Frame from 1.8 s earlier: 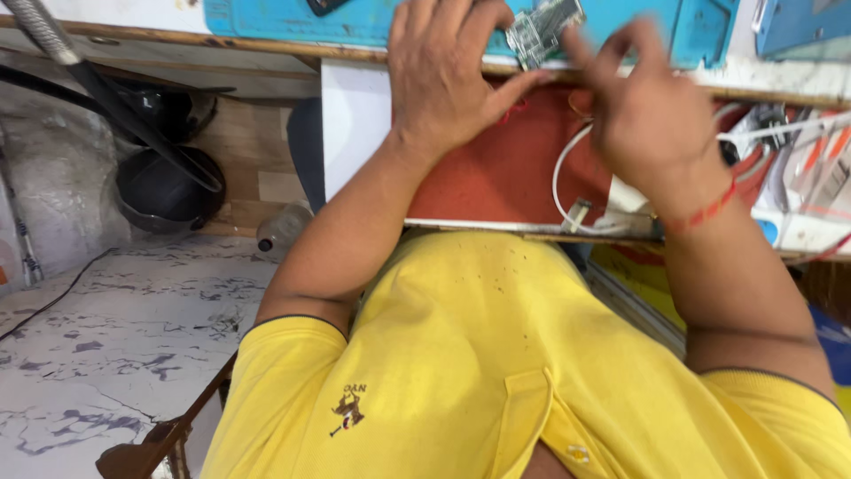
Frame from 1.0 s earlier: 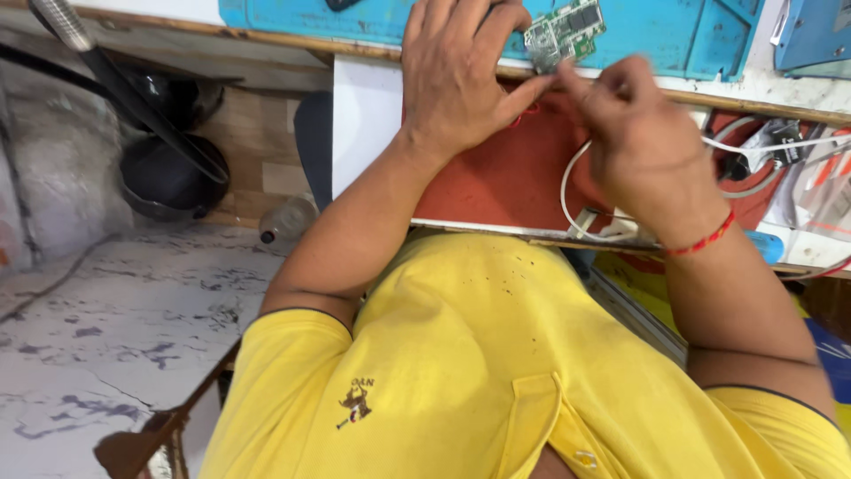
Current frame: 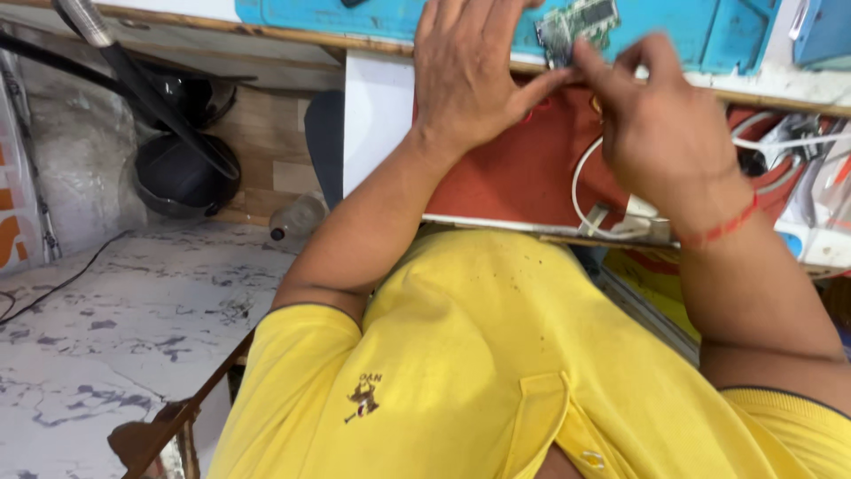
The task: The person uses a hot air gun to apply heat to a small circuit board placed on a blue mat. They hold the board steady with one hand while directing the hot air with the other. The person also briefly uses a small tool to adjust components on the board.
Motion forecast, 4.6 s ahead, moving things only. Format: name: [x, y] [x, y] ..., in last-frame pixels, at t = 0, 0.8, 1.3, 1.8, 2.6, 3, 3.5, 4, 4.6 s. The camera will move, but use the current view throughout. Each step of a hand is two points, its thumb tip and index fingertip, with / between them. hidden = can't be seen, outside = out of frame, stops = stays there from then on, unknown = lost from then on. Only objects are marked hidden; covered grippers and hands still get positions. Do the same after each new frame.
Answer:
small green circuit board: [577, 27] [560, 10] [561, 21] [559, 33] [562, 31] [559, 27] [560, 33] [557, 35] [557, 27]
purple toothbrush: [572, 61] [606, 4] [599, 21] [569, 62] [598, 49] [551, 62] [553, 67] [586, 23] [625, 36]
left hand: [563, 69]/outside [558, 65]/[518, 13] [553, 75]/[518, 19] [551, 76]/[521, 22] [557, 71]/[516, 17] [545, 72]/[513, 19] [555, 71]/[516, 8] [554, 74]/[515, 24] [547, 57]/[523, 0]
right hand: [600, 82]/[575, 30] [614, 86]/[596, 32] [614, 101]/[591, 43] [606, 84]/[581, 31] [620, 86]/[607, 33] [585, 88]/[559, 38] [599, 98]/[581, 43] [618, 59]/[590, 11] [628, 62]/outside

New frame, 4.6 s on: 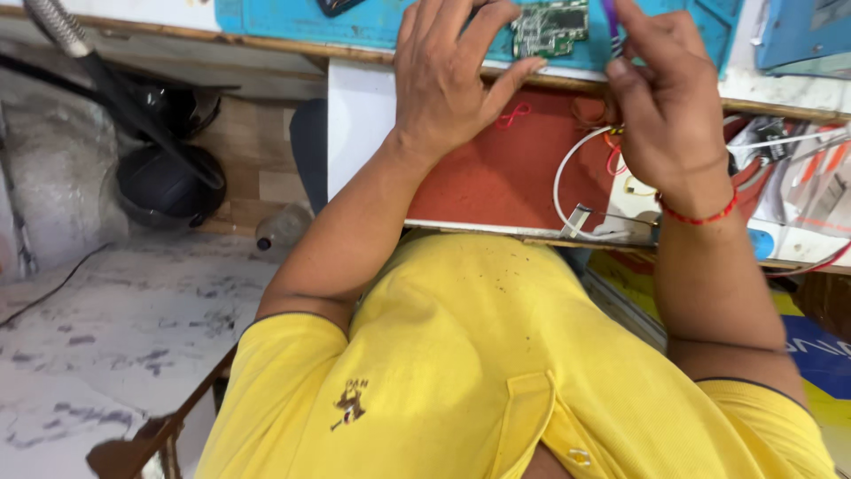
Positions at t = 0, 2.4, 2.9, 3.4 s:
purple toothbrush: [614, 37] [547, 87] [551, 66] [546, 48]
left hand: [540, 58]/[516, 1] [516, 128]/[518, 116] [532, 121]/[516, 121] [509, 129]/[512, 100]
right hand: [617, 63]/outside [617, 41]/[619, 38] [606, 77]/[612, 82] [619, 52]/[623, 55]

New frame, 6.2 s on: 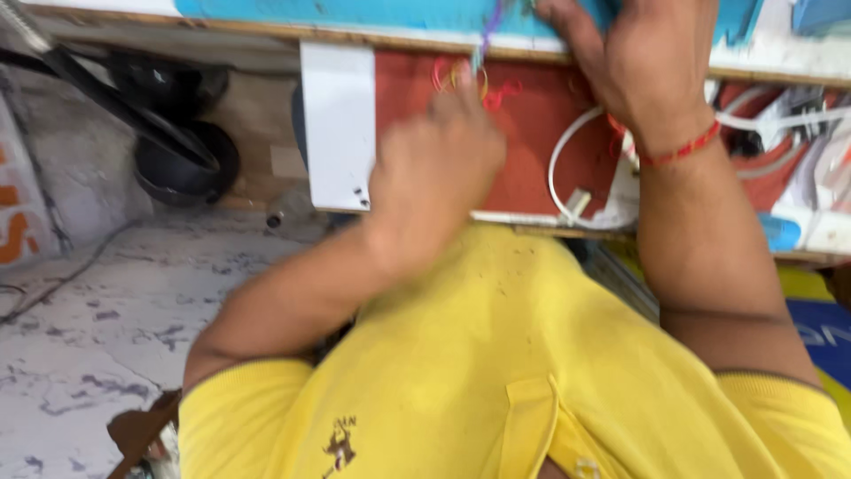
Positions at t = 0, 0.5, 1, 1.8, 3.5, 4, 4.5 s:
small green circuit board: hidden hidden hidden outside hidden [519, 22] outside
purple toothbrush: [480, 53] [510, 50] [478, 6] [506, 48] hidden [570, 74] [551, 22]
left hand: [472, 98]/[472, 83] [477, 92]/[491, 47] [448, 93]/[461, 31] [460, 112]/[477, 54] [492, 72]/[507, 30] [556, 91]/[563, 71] [531, 44]/outside

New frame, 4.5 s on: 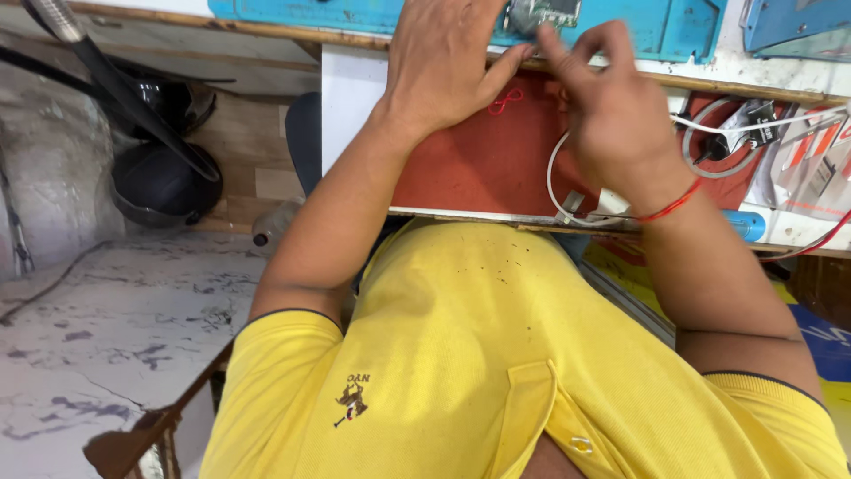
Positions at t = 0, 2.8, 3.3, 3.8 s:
small green circuit board: [543, 13] [525, 31] stops
purple toothbrush: [539, 32] hidden outside outside
right hand: [586, 94]/[554, 41] [639, 53]/[617, 20] [624, 62]/[663, 1] [557, 92]/[594, 4]

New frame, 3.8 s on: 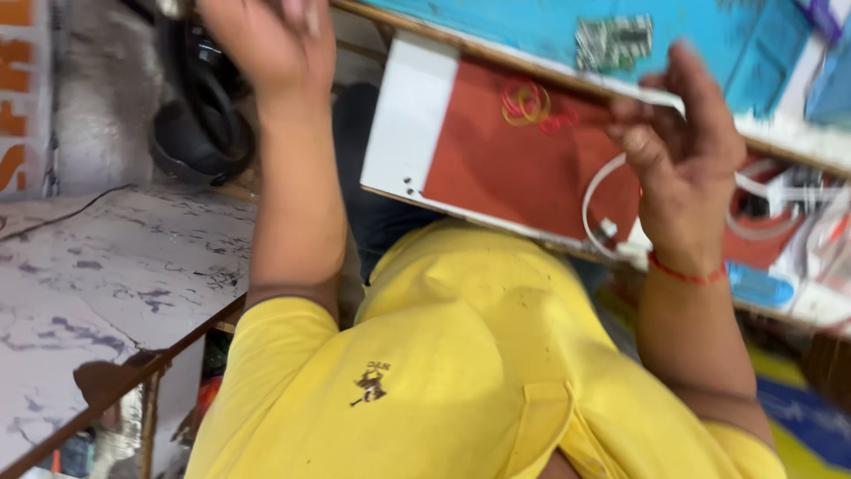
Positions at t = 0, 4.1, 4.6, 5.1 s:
black hot air gun with metal spring and hose: hidden [381, 23] [407, 35] [392, 30]

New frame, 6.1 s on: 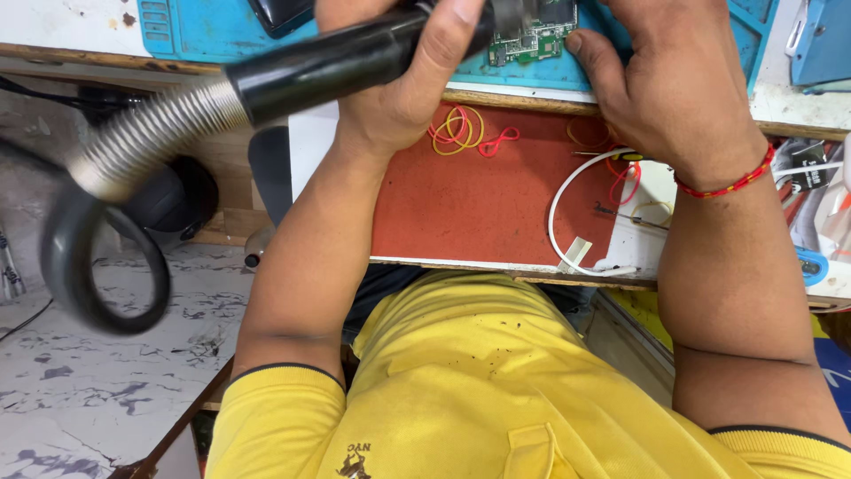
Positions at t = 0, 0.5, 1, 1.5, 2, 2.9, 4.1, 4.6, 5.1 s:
black hot air gun with metal spring and hose: [319, 69] [306, 66] [286, 51] [275, 56] [280, 52] [317, 67] [309, 59] [313, 63] [321, 60]
left hand: [476, 4]/[462, 21] [459, 10]/[458, 18] [453, 7]/[457, 15] [448, 9]/[450, 14] [452, 12]/[453, 17] outside/[470, 1] [460, 4]/[463, 23] [467, 15]/[468, 30] [479, 14]/[482, 23]

